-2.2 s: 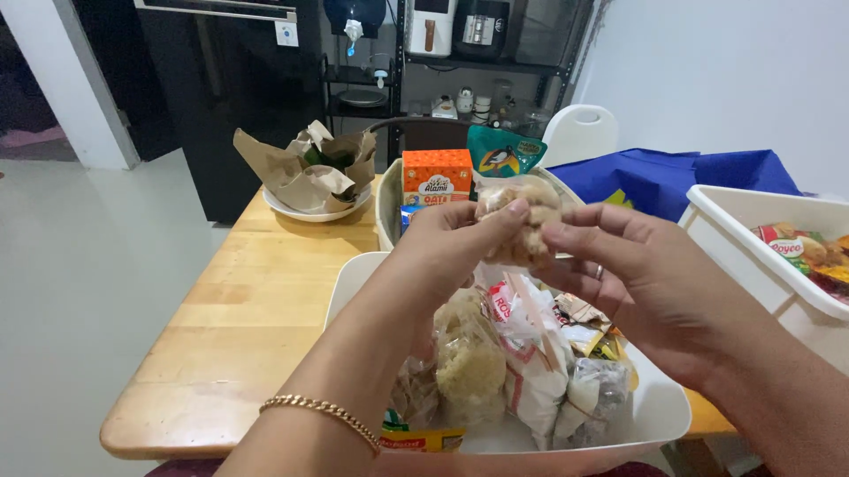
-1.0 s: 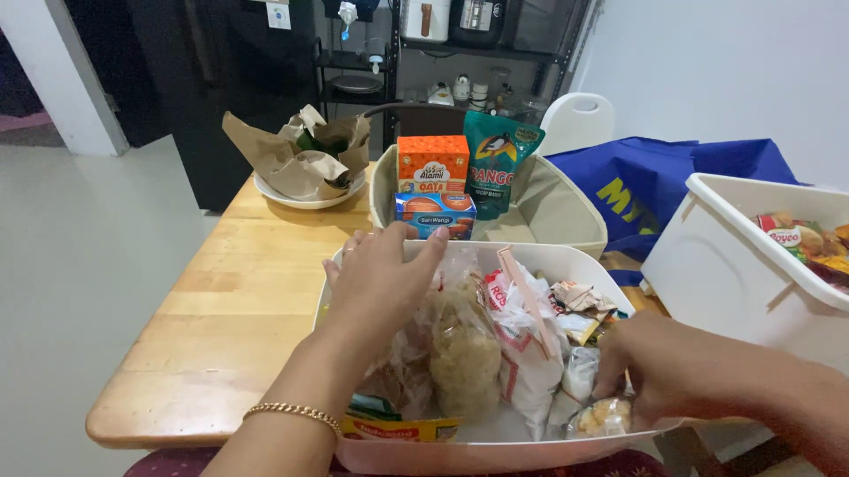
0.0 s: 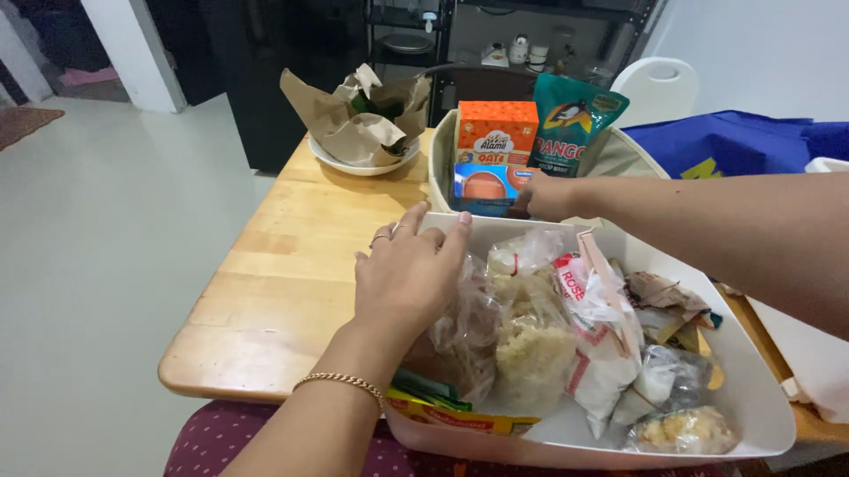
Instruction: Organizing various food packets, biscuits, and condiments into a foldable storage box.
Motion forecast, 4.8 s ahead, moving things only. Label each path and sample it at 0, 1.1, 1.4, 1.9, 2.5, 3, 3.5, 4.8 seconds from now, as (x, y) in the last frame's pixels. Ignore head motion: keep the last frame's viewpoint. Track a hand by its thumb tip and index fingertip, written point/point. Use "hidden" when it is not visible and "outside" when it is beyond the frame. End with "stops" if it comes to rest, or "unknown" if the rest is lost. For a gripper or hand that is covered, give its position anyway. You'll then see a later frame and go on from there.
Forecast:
blue SariWangi tea box: (491, 188) (591, 183) (635, 193) (671, 401) (605, 424) (612, 417) (591, 423) (585, 378)
left hand: (463, 226)/(446, 244) (534, 186)/(481, 119) (575, 172)/(536, 141) (513, 148)/(514, 184) (492, 253)/(462, 248) (497, 259)/(470, 255) (494, 261)/(469, 257) (496, 260)/(467, 244)
right hand: (523, 212)/(517, 216) (726, 146)/(661, 171) (751, 143)/(711, 129) (722, 400)/(669, 315) (636, 443)/(544, 392) (664, 393)/(652, 354) (646, 398)/(646, 377) (696, 344)/(681, 329)

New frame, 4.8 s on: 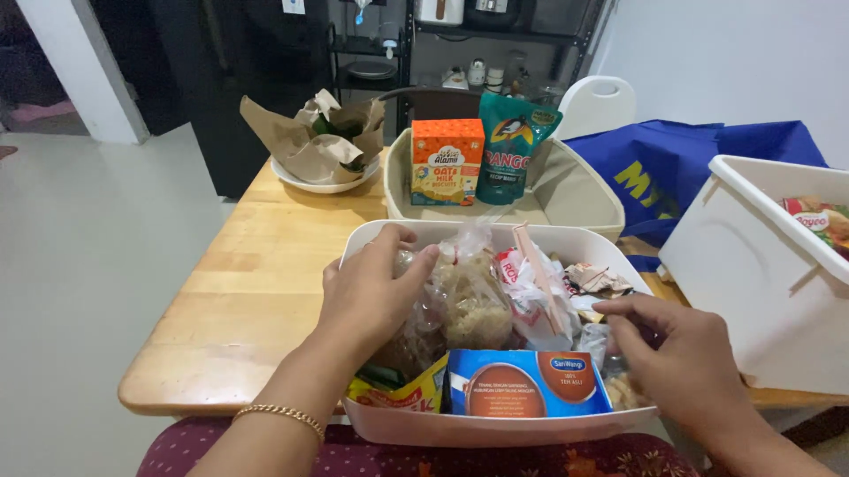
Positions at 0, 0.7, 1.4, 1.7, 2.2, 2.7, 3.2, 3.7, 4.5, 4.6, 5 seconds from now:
orange oat and milk biscuit box: (446, 162) (446, 162) (446, 162) (438, 150) (421, 155) (439, 160) (457, 115) hidden (514, 137) (532, 149) (593, 170)
left hand: (432, 253)/(411, 243) (430, 236)/(407, 231) (434, 237)/(410, 222) (431, 231)/(409, 217) (431, 229)/(409, 217) (433, 232)/(415, 220) (372, 183)/(381, 197) (400, 101)/(444, 146) (490, 188)/(366, 172) (458, 153)/(392, 169) (422, 158)/(514, 165)
right hand: (610, 314)/(599, 303) (602, 299)/(590, 289) (490, 157)/(489, 116) (479, 143)/(472, 93) (473, 160)/(475, 113) (485, 170)/(473, 125) (544, 157)/(543, 81) (572, 160)/(561, 89) (562, 175)/(547, 115) (576, 191)/(553, 126) (637, 158)/(606, 113)

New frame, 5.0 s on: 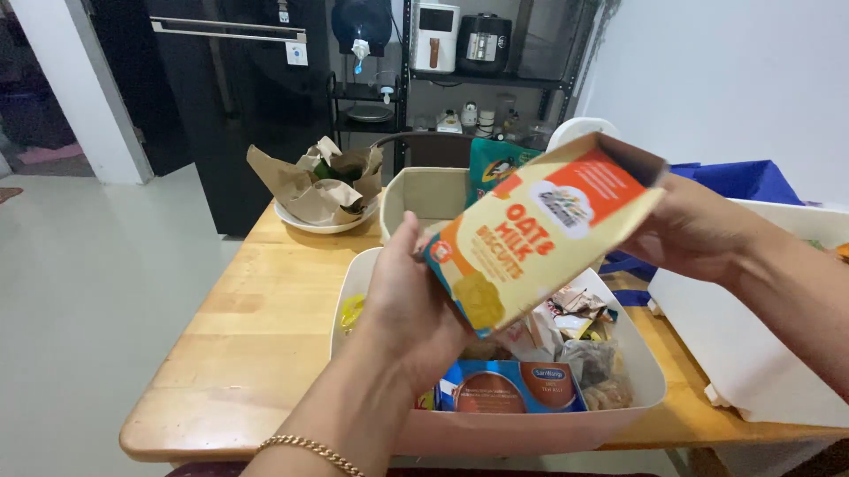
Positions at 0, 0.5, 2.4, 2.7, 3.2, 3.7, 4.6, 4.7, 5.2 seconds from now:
orange oat and milk biscuit box: (544, 235) (577, 198) (826, 263) stops
green Bango soy sauce pouch: (499, 166) (499, 166) (499, 166) (499, 166) (478, 187) (486, 198) (575, 223) (571, 241) (549, 259)
left hand: (414, 209)/(496, 213) (478, 176)/(503, 196) (444, 220)/(437, 220) (463, 312)/(433, 258) (452, 309)/(429, 266) (455, 304)/(429, 267) (549, 293)/(524, 229) (589, 315)/(567, 263) (545, 300)/(536, 276)
right hand: (603, 205)/(576, 165) (618, 142)/(590, 134) unknown

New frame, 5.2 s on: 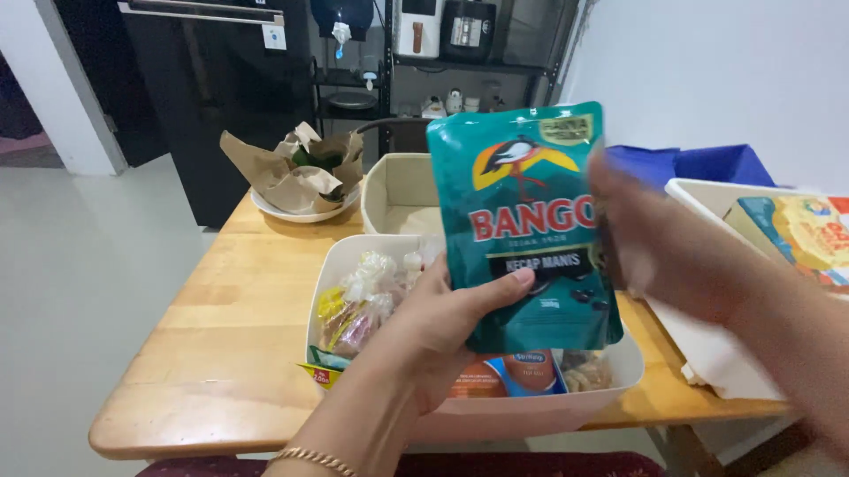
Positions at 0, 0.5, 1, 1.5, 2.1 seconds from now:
green Bango soy sauce pouch: (525, 228) (591, 288) (593, 302) (556, 303) (550, 304)
left hand: (527, 273)/(519, 252) (601, 331)/(514, 274) (554, 298)/(550, 281) (568, 320)/(538, 263) (582, 333)/(548, 267)
right hand: (593, 166)/(569, 169) (599, 262)/(599, 252) (589, 264)/(586, 238) (556, 304)/(546, 262) (573, 323)/(554, 281)

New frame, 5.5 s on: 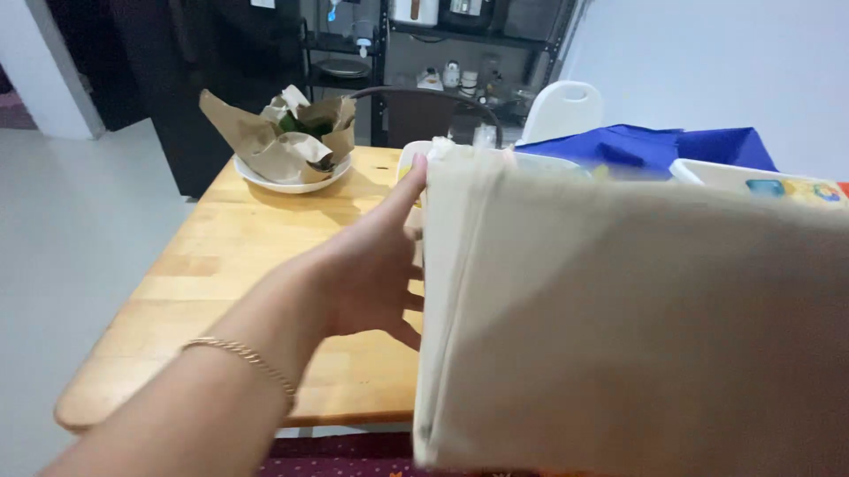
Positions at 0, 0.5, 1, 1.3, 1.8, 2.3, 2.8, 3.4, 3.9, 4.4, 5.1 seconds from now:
beige foldable fabric box: (634, 318) (565, 265) (541, 137) (518, 207) (515, 244) (503, 235) (508, 245) (508, 245) (514, 240) (525, 249) (519, 261)
small green sachet: hidden hidden (499, 230) (499, 230) (499, 230) (459, 324) (455, 302) (783, 106) hidden hidden hidden
left hand: (413, 152)/(462, 217) (417, 142)/(441, 177) (302, 33)/(372, 41) (366, 166)/(374, 127) (365, 185)/(347, 120) (445, 349)/(433, 313) (446, 305)/(430, 288) (476, 261)/(473, 267) (398, 249)/(400, 206) (362, 249)/(360, 271) (344, 267)/(339, 287)

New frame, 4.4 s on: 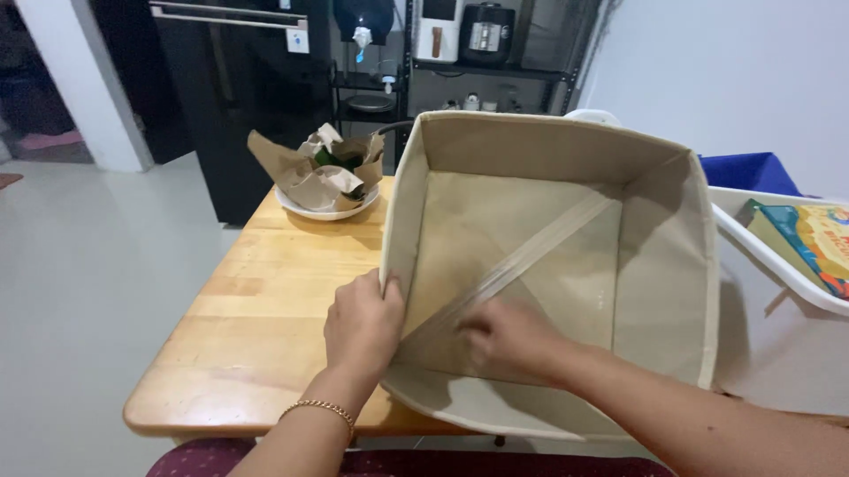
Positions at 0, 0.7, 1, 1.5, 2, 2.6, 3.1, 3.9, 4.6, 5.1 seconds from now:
beige foldable fabric box: (547, 274) (541, 286) (540, 280) (535, 298) (536, 308) (546, 307) (535, 313) (542, 311) (578, 204) (616, 91)
left hand: (395, 273)/(391, 294) (378, 290)/(372, 308) (371, 291)/(363, 307) (371, 304)/(364, 316) (373, 306)/(355, 244) (389, 312)/(407, 250) (362, 299)/(371, 248) (370, 301)/(376, 252) (390, 253)/(382, 191) (431, 87)/(544, 114)
right hand: (467, 346)/(464, 344) (529, 321)/(515, 305) (594, 250)/(594, 242) (554, 262)/(566, 250) (572, 249)/(577, 232) (438, 366)/(429, 346) (624, 210)/(619, 206) (582, 248)/(567, 259) unknown

